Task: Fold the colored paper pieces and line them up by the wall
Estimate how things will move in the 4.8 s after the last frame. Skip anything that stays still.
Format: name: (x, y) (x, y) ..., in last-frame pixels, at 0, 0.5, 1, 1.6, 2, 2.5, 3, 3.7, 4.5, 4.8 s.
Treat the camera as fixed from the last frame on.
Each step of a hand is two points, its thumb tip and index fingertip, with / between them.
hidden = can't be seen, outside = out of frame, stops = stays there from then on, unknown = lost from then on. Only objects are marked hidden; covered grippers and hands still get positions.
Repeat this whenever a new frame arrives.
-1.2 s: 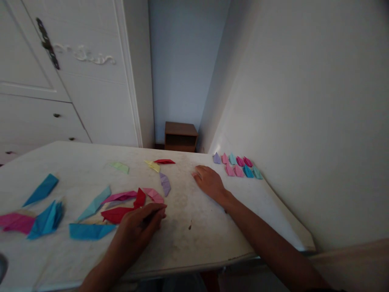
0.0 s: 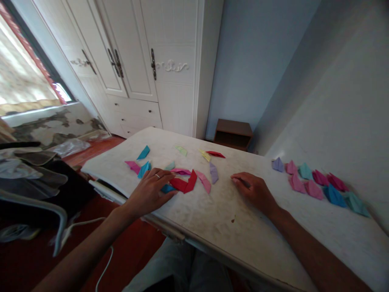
wide red folded paper: (179, 185) (183, 189) (182, 184) (190, 176) (219, 181) (230, 173) (230, 173) (231, 171) (276, 176) (278, 178)
left hand: (175, 191)/(177, 178) (177, 189)/(181, 180) (177, 184)/(182, 179) (184, 176)/(181, 160) (213, 179)/(209, 160) (229, 176)/(224, 175) (225, 172)/(222, 174) (231, 168)/(227, 171) (275, 173)/(271, 175) (276, 174)/(269, 173)
right hand: (235, 180)/(230, 179) (235, 180)/(230, 179) (234, 181)/(230, 180) (232, 182)/(228, 182) (226, 188)/(222, 184) (237, 176)/(231, 178) (237, 176)/(230, 177) (238, 175)/(230, 179) (253, 209)/(238, 205) (252, 211)/(236, 203)

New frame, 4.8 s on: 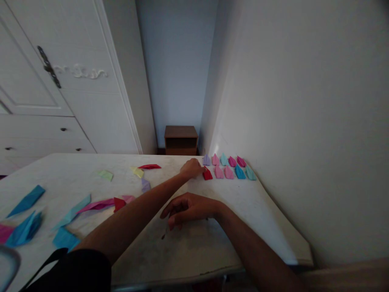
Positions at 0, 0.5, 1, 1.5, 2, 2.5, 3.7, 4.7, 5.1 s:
wide blue folded paper: (26, 230) (26, 230) (26, 230) (26, 230) (26, 230) (26, 230) (30, 236) (142, 187) (166, 184)
left hand: (205, 171)/(201, 172) (212, 182)/(207, 171) (211, 176)/(208, 169) (192, 170)/(192, 166) (129, 252)/(130, 254) (113, 271)/(118, 271) (107, 272)/(107, 275) (118, 250)/(121, 257) (150, 240)/(154, 246)
right hand: (169, 225)/(160, 221) (167, 224)/(160, 221) (165, 223)/(161, 218) (167, 216)/(164, 212) (164, 214)/(165, 209) (148, 209)/(156, 204) (30, 234)/(41, 227) (134, 187)/(149, 179) (162, 183)/(169, 179)

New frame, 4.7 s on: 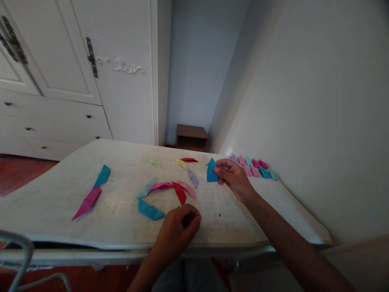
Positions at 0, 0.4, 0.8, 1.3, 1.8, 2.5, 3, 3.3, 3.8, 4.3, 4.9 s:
wide blue folded paper: (211, 171) (223, 172) (225, 158) (226, 161) (225, 161) (227, 161) stops
left hand: (198, 216)/(199, 221) (218, 212)/(219, 217) (221, 216)/(221, 221) (221, 216)/(222, 222) (221, 216)/(221, 222) (220, 214)/(219, 222) (220, 213)/(220, 220) (219, 214)/(219, 221) (169, 203)/(165, 198) (155, 220)/(153, 210) (164, 207)/(155, 197)
right hand: (213, 169)/(215, 166) (226, 170)/(225, 168) (225, 157)/(228, 156) (230, 157)/(229, 158) (220, 170)/(222, 170) (217, 170)/(222, 168) (213, 179)/(212, 176) (212, 182)/(207, 179) (215, 182)/(208, 181) (216, 182)/(210, 181) (213, 187)/(209, 187)

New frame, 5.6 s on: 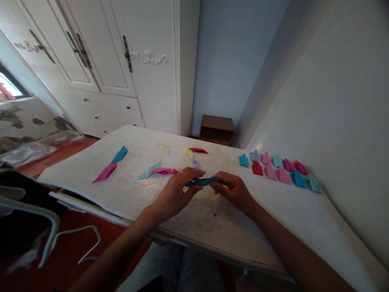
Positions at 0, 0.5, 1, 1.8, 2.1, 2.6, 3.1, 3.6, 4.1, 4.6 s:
long blue folded paper: (202, 182) (207, 179) (237, 186) (321, 202) (317, 194) (321, 196) (325, 198) (317, 200) stops
left hand: (200, 186)/(204, 175) (199, 182)/(196, 177) (228, 187)/(225, 186) (309, 196)/(307, 195) (311, 193)/(305, 189) (312, 197)/(308, 195) (317, 198)/(315, 189) (278, 208)/(282, 198) (196, 213)/(202, 213) (189, 209)/(196, 210)
right hand: (211, 184)/(212, 188) (215, 181)/(217, 187) (244, 188)/(241, 193) (333, 224)/(323, 219) (326, 223)/(314, 217) (325, 224)/(313, 217) (326, 224)/(313, 219) (327, 226)/(317, 221) (275, 205)/(272, 200) (182, 180)/(181, 171)

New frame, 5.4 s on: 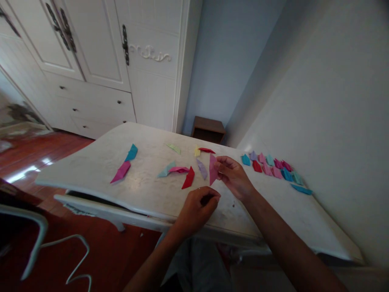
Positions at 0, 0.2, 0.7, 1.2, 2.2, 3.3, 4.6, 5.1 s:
long light pink folded paper: (213, 169) (215, 171) (218, 183) (225, 187) (219, 186) (235, 181) (278, 177) (277, 177)
left hand: (217, 197)/(220, 199) (211, 188)/(208, 191) (211, 181)/(202, 178) (215, 186)/(213, 193) (210, 182)/(210, 193) (213, 186)/(211, 187) (220, 191)/(212, 191) (214, 194)/(207, 191)
right hand: (215, 164)/(214, 162) (222, 170)/(222, 170) (228, 182)/(225, 183) (236, 181)/(226, 187) (232, 183)/(228, 185) (249, 182)/(246, 188) (270, 189)/(269, 177) (270, 189)/(269, 180)

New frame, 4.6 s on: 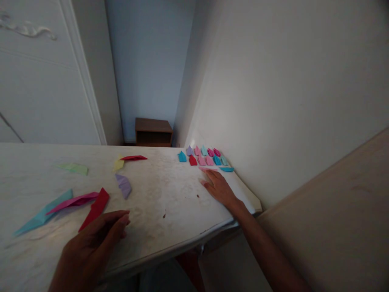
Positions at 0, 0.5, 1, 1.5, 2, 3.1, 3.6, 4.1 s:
long red folded paper: (96, 208) (96, 208) (96, 208) (96, 208) (96, 208) (104, 209) (118, 201) (137, 187)
left hand: (128, 218)/(127, 218) (127, 222)/(125, 218) (129, 221)/(127, 217) (130, 221)/(129, 218) (130, 222)/(131, 218) (92, 220)/(90, 223) (101, 209)/(106, 203) (126, 190)/(123, 188)
right hand: (202, 182)/(202, 170) (203, 181)/(203, 172) (205, 181)/(204, 170) (204, 186)/(199, 181) (178, 200)/(171, 198) (134, 211)/(124, 213) (132, 204)/(131, 189) (146, 183)/(147, 193)

